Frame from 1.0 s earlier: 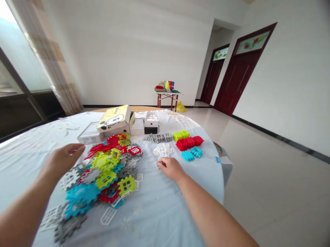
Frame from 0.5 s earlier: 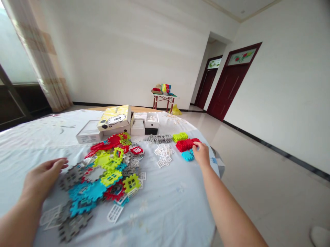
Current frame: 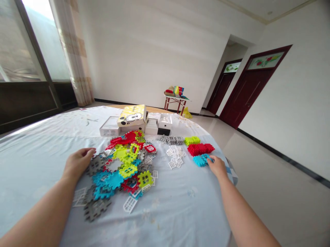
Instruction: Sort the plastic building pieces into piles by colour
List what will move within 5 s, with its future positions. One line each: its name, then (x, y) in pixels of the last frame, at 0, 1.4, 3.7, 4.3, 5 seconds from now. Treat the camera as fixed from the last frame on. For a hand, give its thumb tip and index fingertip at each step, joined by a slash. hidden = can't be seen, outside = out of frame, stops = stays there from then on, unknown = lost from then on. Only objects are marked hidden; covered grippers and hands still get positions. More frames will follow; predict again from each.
lime green square window tile: (145, 180) (149, 171) (188, 140) hidden hidden
right hand: (209, 159)/(210, 157) (149, 183)/(147, 164) (189, 133)/(186, 132) (149, 154)/(146, 149) (156, 157)/(151, 149)

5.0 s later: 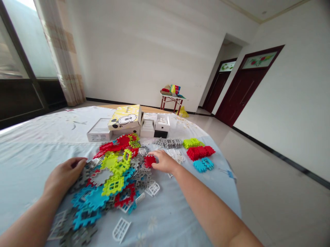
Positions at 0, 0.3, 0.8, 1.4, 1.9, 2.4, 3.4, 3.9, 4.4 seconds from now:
small red toothed tile: (150, 161) (150, 162) (176, 147) (190, 150) hidden hidden hidden hidden hidden
white lattice window piece: (142, 152) (142, 152) (142, 152) (142, 152) (151, 159) (169, 157) hidden hidden hidden
white arched window piece: (153, 189) (153, 189) (153, 189) (153, 189) (153, 189) (153, 189) (153, 189) (152, 187) (167, 159)
right hand: (153, 165)/(148, 155) (152, 169)/(148, 157) (176, 152)/(177, 143) (185, 150)/(185, 144) (152, 166)/(149, 164) (174, 153)/(172, 147) (164, 166)/(163, 161) (151, 195)/(151, 183) (167, 160)/(165, 157)

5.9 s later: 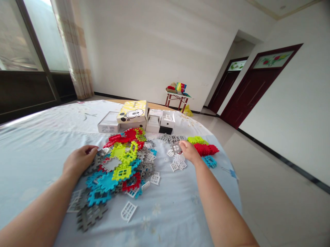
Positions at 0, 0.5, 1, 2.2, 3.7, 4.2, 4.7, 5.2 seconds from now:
white lattice window piece: (155, 178) (155, 178) (155, 178) (155, 178) (155, 178) (172, 152) hidden hidden
right hand: (180, 143)/(177, 145) (160, 156)/(159, 156) (161, 168)/(159, 154) (159, 154)/(156, 150) (156, 187)/(156, 176) (175, 153)/(174, 149) (156, 179)/(156, 172) (155, 182)/(155, 173)

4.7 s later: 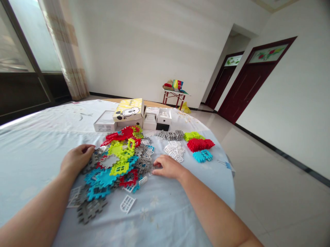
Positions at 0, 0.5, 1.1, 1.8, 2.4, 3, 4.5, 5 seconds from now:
small white window piece: (152, 169) (152, 173) (167, 151) hidden hidden hidden hidden hidden
narrow white plastic piece: (143, 180) (143, 180) (143, 180) (143, 182) (167, 149) hidden hidden hidden
blue square frame tile: (135, 187) (135, 187) (135, 187) (135, 187) (135, 187) (135, 187) (157, 158) (162, 154)
right hand: (153, 174)/(154, 167) (152, 177)/(153, 169) (165, 151)/(165, 155) (146, 181)/(144, 179) (169, 149)/(167, 144) (128, 212)/(126, 203) (155, 167)/(157, 160) (161, 163)/(161, 147)

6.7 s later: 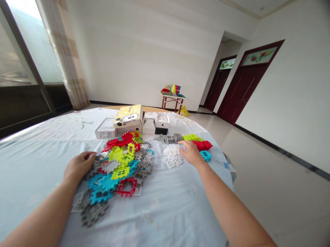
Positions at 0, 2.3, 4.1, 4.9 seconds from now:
small red toothed tile: hidden (145, 152) (201, 143) hidden
right hand: (180, 148)/(177, 144) (187, 132)/(184, 129) (202, 140)/(201, 141) (141, 157)/(139, 151)

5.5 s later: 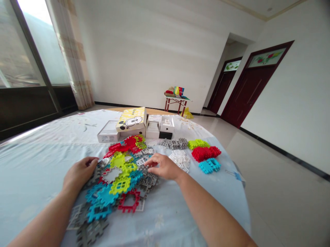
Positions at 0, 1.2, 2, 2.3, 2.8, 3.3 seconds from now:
grey toothed tile: hidden (153, 171) (174, 143) (178, 143) hidden hidden
right hand: (149, 171)/(145, 166) (148, 180)/(147, 177) (176, 142)/(173, 141) (181, 143)/(177, 140) (151, 174)/(151, 166) (153, 174)/(151, 173)

